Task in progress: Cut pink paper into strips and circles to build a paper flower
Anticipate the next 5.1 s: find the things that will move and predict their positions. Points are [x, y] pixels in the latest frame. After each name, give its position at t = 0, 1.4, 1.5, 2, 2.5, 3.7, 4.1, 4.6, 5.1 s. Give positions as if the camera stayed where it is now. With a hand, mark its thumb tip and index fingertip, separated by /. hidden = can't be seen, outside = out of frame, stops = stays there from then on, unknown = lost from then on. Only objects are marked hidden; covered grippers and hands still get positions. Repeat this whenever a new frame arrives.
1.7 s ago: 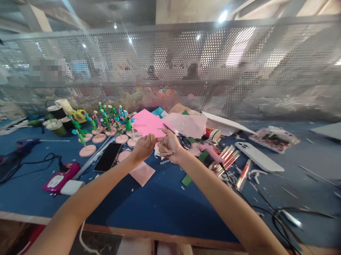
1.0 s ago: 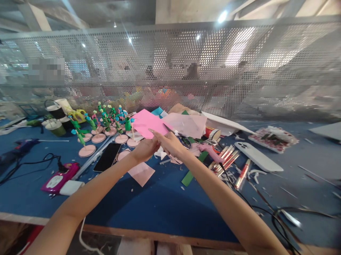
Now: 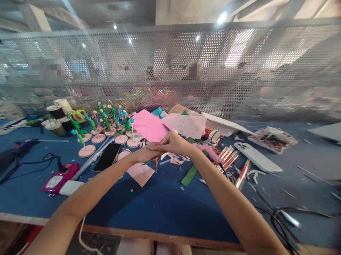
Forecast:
left hand: [168, 153]/[161, 157] [154, 141]/[158, 131] [153, 141]/[156, 131] [153, 136]/[151, 138] [150, 136]/[147, 139] [153, 144]/[148, 146] [155, 148]/[149, 148] [157, 152]/[155, 153] [158, 152]/[156, 156]
right hand: [151, 147]/[172, 149] [159, 135]/[163, 141] [160, 133]/[161, 140] [156, 129]/[154, 142] [146, 134]/[154, 149] [139, 146]/[159, 151] [143, 148]/[158, 152] [145, 153]/[164, 155] [151, 149]/[164, 157]

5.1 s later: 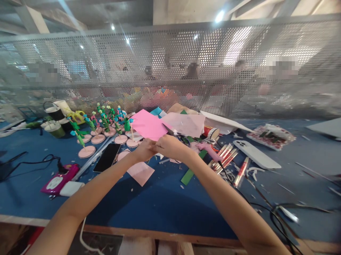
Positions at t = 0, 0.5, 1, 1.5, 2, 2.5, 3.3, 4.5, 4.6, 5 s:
small rolled pink paper strip: hidden hidden hidden hidden hidden hidden [159, 138] [157, 133] [160, 129] [158, 133]
left hand: [158, 151]/[155, 155] [162, 159]/[154, 163] [159, 156]/[154, 161] [154, 155]/[157, 158] [167, 160]/[155, 164] [165, 158]/[152, 160] [157, 132]/[157, 147] [156, 131]/[158, 141] [157, 134]/[158, 138] [159, 137]/[157, 141]
right hand: [150, 148]/[164, 156] [147, 150]/[164, 159] [146, 149]/[165, 157] [147, 150]/[161, 156] [147, 153]/[166, 156] [148, 150]/[164, 155] [159, 130]/[160, 146] [154, 131]/[166, 141] [158, 125]/[171, 137] [152, 127]/[162, 141]

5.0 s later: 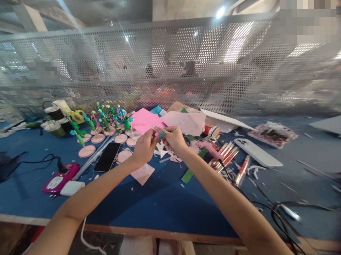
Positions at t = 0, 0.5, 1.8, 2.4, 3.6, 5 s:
small rolled pink paper strip: [158, 132] [158, 133] [158, 136] [158, 140] [159, 131] [157, 129]
left hand: [159, 136]/[157, 140] [157, 128]/[155, 141] [153, 136]/[153, 137] [161, 146]/[163, 147] [162, 139]/[159, 134] [153, 131]/[151, 123]
right hand: [152, 125]/[162, 140] [164, 114]/[153, 138] [159, 121]/[153, 144] [151, 142]/[172, 149] [158, 125]/[168, 139] [165, 118]/[169, 127]

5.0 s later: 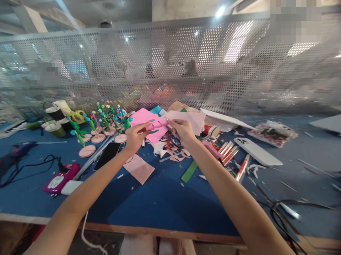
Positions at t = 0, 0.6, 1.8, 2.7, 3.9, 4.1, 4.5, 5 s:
small rolled pink paper strip: [157, 128] [157, 129] [155, 130] [157, 137] [156, 142] [155, 141] [152, 140] [152, 139]
pink hot glue gun: [210, 147] [210, 147] [210, 147] [210, 147] [209, 140] [209, 138] [191, 142] [183, 142]
left hand: [153, 131]/[151, 122] [156, 132]/[154, 127] [154, 142]/[155, 118] [159, 144]/[158, 139] [159, 148]/[157, 141] [158, 145]/[157, 140] [155, 141]/[153, 137] [155, 141]/[152, 137]
right hand: [164, 117]/[168, 126] [163, 119]/[166, 126] [156, 124]/[158, 129] [157, 133]/[159, 135] unknown

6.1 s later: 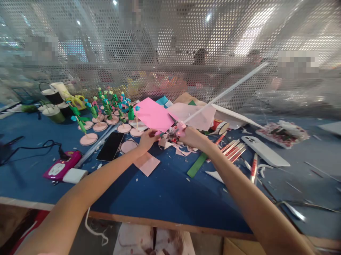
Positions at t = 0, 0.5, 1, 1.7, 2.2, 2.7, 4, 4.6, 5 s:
pink hot glue gun: [180, 130] [189, 124] [185, 124] [180, 126] [189, 124] [191, 128] [200, 141] stops
left hand: [163, 135]/[160, 133] [162, 136]/[159, 134] [163, 135]/[160, 133] [162, 136]/[159, 134] [162, 132]/[158, 130] [159, 135]/[157, 130] [168, 152]/[170, 153] [172, 151]/[172, 150] [171, 146]/[172, 147]
right hand: [178, 139]/[180, 139] [190, 137]/[189, 137] unknown

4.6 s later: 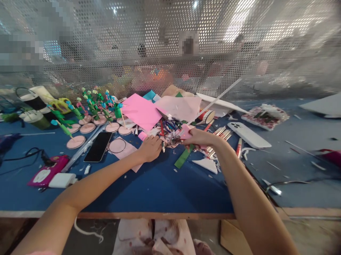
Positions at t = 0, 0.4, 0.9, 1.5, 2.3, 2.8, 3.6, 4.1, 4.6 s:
pink hot glue gun: [184, 132] [184, 133] [184, 133] [189, 131] [198, 125] [188, 130] [191, 129] [186, 129] [185, 130]
left hand: [161, 145]/[161, 144] [160, 141]/[160, 141] [163, 142]/[163, 141] [165, 143]/[165, 143] [161, 142]/[161, 146] [158, 141]/[156, 146] [156, 142]/[161, 142] [152, 134]/[158, 133] [151, 139]/[157, 140]
right hand: [182, 146]/[189, 144] [183, 145]/[187, 144] [183, 146]/[187, 142] [187, 145]/[193, 141] [187, 137]/[198, 139] [181, 142]/[190, 143] [183, 141]/[192, 142] [179, 141]/[189, 142] [178, 142]/[185, 138]

